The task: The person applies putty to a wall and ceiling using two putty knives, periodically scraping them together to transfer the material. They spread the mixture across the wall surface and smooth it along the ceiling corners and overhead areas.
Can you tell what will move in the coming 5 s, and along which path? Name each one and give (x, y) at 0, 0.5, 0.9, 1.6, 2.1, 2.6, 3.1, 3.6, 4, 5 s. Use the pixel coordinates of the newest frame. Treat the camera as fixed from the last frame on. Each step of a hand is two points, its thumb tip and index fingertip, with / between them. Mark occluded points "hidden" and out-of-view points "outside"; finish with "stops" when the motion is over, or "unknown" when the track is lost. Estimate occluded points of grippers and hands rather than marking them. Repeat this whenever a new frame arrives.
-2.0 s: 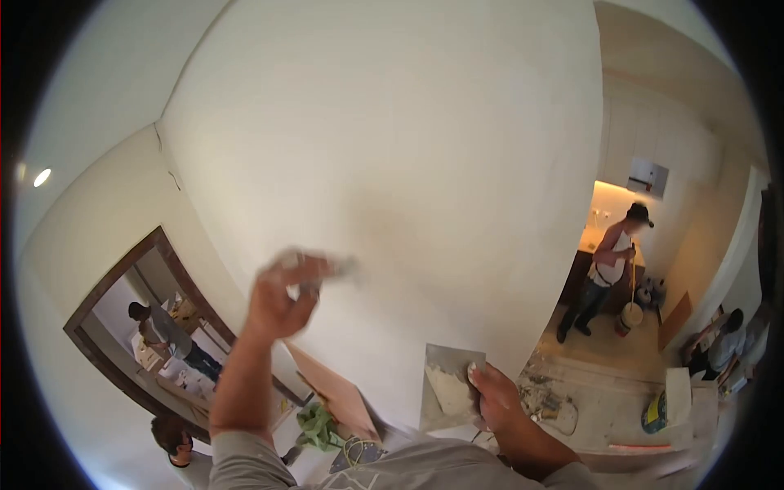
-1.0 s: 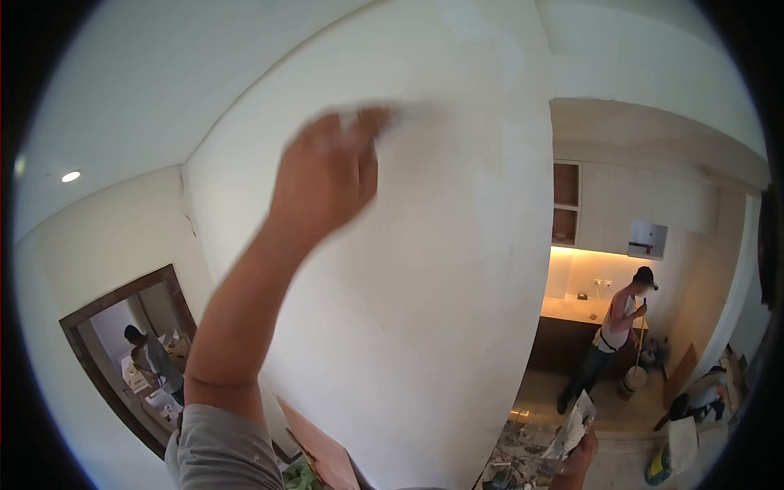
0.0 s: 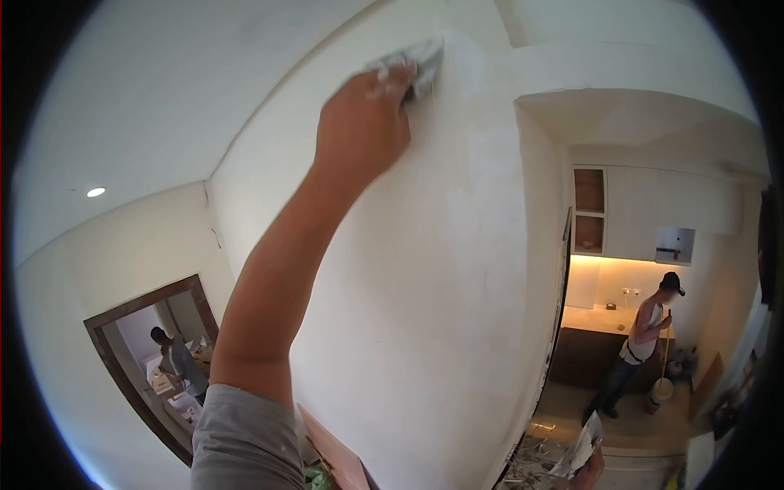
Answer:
putty-smeared steel putty knife: (410, 69) (420, 79) (370, 134) (404, 360) (422, 292) (405, 367) (392, 442) (344, 430) (358, 417) (444, 406)
steel putty knife with putty lump: (579, 447) (576, 451) (579, 450) (572, 450) (570, 452) (559, 457) (448, 471) (400, 442) (430, 437) (568, 452)
left hand: (385, 95)/(408, 68) (386, 103)/(413, 76) (356, 161)/(381, 128) (391, 378)/(413, 360) (410, 312)/(428, 285) (394, 382)/(415, 359) (388, 450)/(390, 441) (338, 450)/(346, 434) (352, 430)/(364, 425) (427, 420)/(449, 405)
right hand: (596, 441)/(587, 431) (592, 449)/(581, 439) (599, 446)/(587, 434) (591, 446)/(578, 435) (586, 450)/(575, 439) (579, 453)/(563, 442) (469, 456)/(453, 451) (416, 429)/(405, 431) (451, 433)/(447, 422) (590, 445)/(576, 436)

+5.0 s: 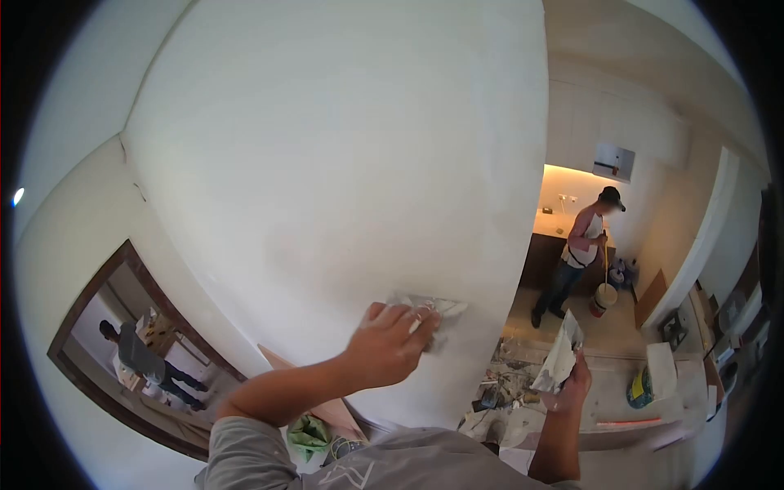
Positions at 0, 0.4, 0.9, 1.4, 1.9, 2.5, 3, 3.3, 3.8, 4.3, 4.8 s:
putty-smeared steel putty knife: (426, 321) (429, 324) (432, 328) outside (398, 338) (354, 315) (376, 237) (419, 376) (524, 389) (556, 371) (551, 365)
steel putty knife with putty lump: (560, 355) (552, 355) (560, 362) (554, 361) (543, 392) (484, 394) (563, 382) (582, 388) (606, 382) (607, 362) (565, 387)
left hand: (410, 341)/(433, 319) outside (419, 352)/(441, 336) outside (386, 352)/(396, 334) (343, 344)/(368, 332) (366, 252)/(385, 232) (414, 383)/(422, 365) (501, 402)/(528, 394) (537, 406)/(566, 396) (538, 367)/(548, 354)
right hand: (581, 347)/(565, 338) (573, 350)/(555, 337) (580, 356)/(564, 346) (575, 355)/(558, 343) (566, 378)/(550, 368) (513, 372)/(480, 367) (583, 377)/(564, 369) (604, 391)/(595, 379) (630, 393)/(622, 381) (604, 381)/(611, 371) (586, 394)/(576, 395)

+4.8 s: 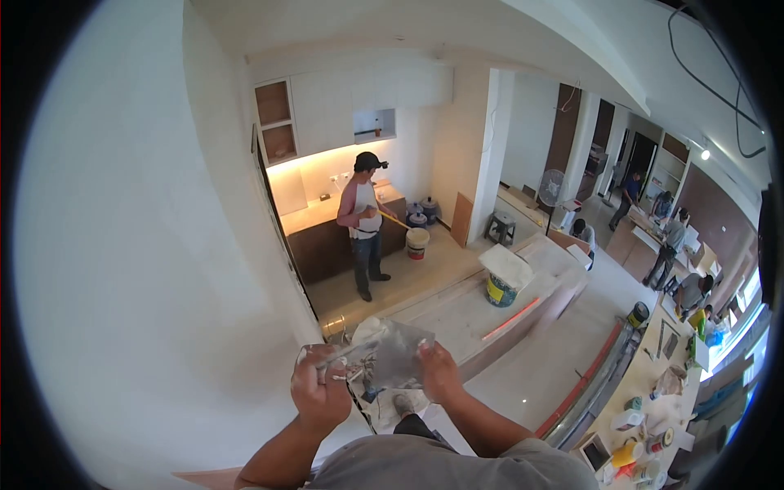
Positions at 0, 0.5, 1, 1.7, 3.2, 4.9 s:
putty-smeared steel putty knife: (345, 355) (372, 366) (374, 370) (277, 436) (346, 442) hidden
steel putty knife with putty lump: (397, 353) (411, 376) (432, 348) (481, 329) (372, 292) hidden
left hand: (334, 364)/(334, 348) (382, 367)/(362, 361) (382, 382)/(383, 354) (271, 442)/(269, 432) (351, 428)/(347, 433) (426, 409)/(425, 416)
right hand: (420, 347)/(414, 352) (431, 352)/(415, 353) (455, 336)/(439, 332) (499, 323)/(486, 317) (377, 284)/(374, 290) (344, 261)/(342, 273)

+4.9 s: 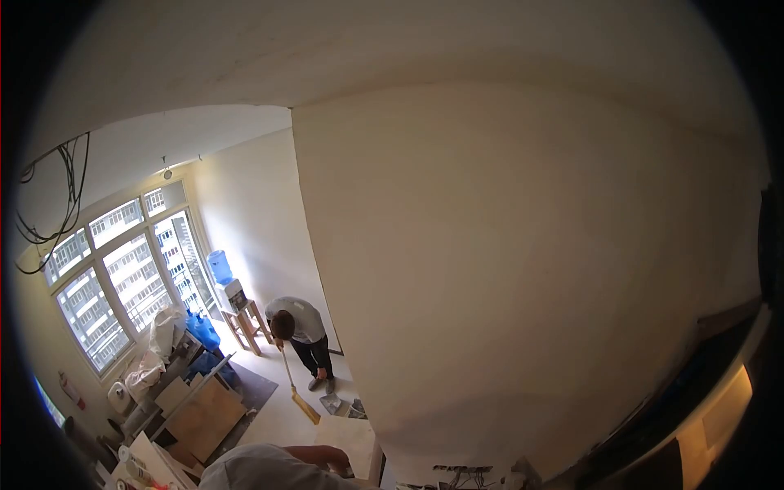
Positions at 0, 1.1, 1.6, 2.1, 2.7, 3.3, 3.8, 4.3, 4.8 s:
putty-smeared steel putty knife: hidden (528, 457) (361, 289) (229, 125) (472, 142) (337, 87) (634, 159) (396, 85) (464, 155)
steel putty knife with putty lump: hidden (548, 452) (598, 437) (624, 441) (627, 448) (634, 452) (645, 460) stops
left hand: (336, 473)/(335, 471) (508, 485)/(536, 469) (381, 345)/(384, 323) (277, 160)/(241, 133) (512, 168)/(443, 112) (387, 101)/(324, 79) (640, 188)/(597, 130) (453, 109)/(380, 78) (494, 174)/(464, 150)
right hand: (527, 489)/(518, 486) (569, 437)/(553, 438) (612, 427)/(602, 426) (636, 434)/(624, 433) (640, 441)/(628, 435) (648, 446)/(640, 439) (659, 458)/(652, 451) (657, 458)/(650, 448) (656, 463)/(651, 454)

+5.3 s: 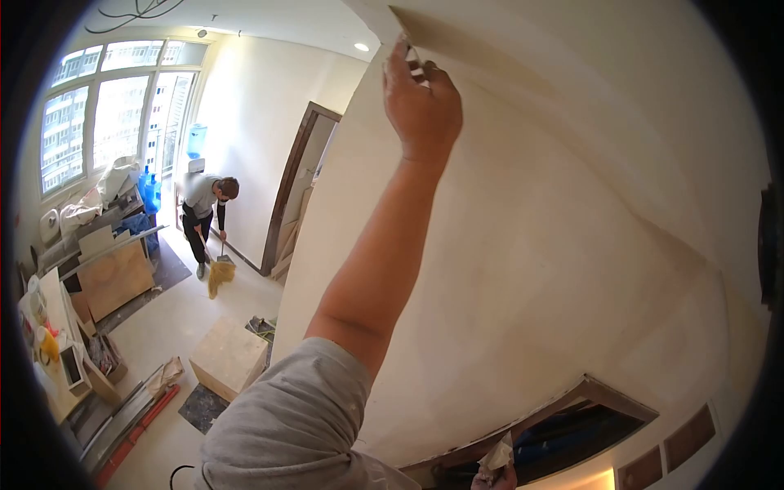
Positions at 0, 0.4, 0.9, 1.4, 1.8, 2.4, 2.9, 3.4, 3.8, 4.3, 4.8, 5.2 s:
putty-smeared steel putty knife: (407, 44) (586, 156) (557, 125) (582, 167) (473, 65) (359, 38) (539, 124) (378, 76) (353, 36) (510, 92) (484, 440) (462, 429)
steel putty knife with putty lump: (497, 456) (499, 463) (505, 474) (495, 462) (491, 454) (486, 453) (480, 449) (483, 455) (483, 458) (488, 453) (506, 448) (486, 449)
left hand: (434, 71)/(409, 41) (594, 183)/(574, 138) (580, 152)/(553, 135) (552, 155)/(564, 160) (421, 44)/(439, 50) (376, 62)/(379, 65) (516, 142)/(525, 109) (388, 102)/(389, 98) (366, 55)/(366, 52) (525, 120)/(505, 84) (472, 438)/(505, 430) (441, 430)/(470, 427)
right hand: (509, 461)/(507, 452) (511, 469)/(507, 465) (516, 481)/(511, 479) (508, 468)/(505, 460) (505, 458)/(501, 447) (502, 453)/(497, 442) (494, 449)/(490, 440) (496, 459)/(493, 452) (497, 464)/(491, 457) (501, 459)/(496, 448) (517, 454)/(511, 441) (501, 457)/(496, 445)

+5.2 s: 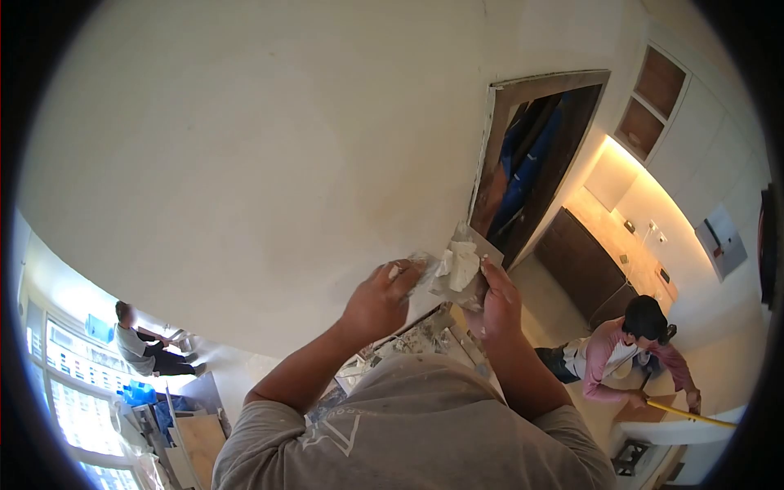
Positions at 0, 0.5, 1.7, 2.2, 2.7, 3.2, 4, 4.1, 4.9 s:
putty-smeared steel putty knife: (416, 271) (424, 294) (431, 297) (435, 302) outside hidden hidden hidden hidden
steel putty knife with putty lump: (463, 266) (447, 312) (482, 323) (509, 311) (527, 295) (530, 302) stops
left hand: (400, 292)/(420, 262) (418, 278)/(422, 283) (419, 325)/(441, 318) (422, 313)/(436, 304) outside unknown
right hand: (489, 259)/(469, 250) (466, 302)/(451, 298) (498, 311)/(487, 310) (523, 300)/(514, 296) (544, 298)/(531, 290) (547, 307)/(537, 302) stops

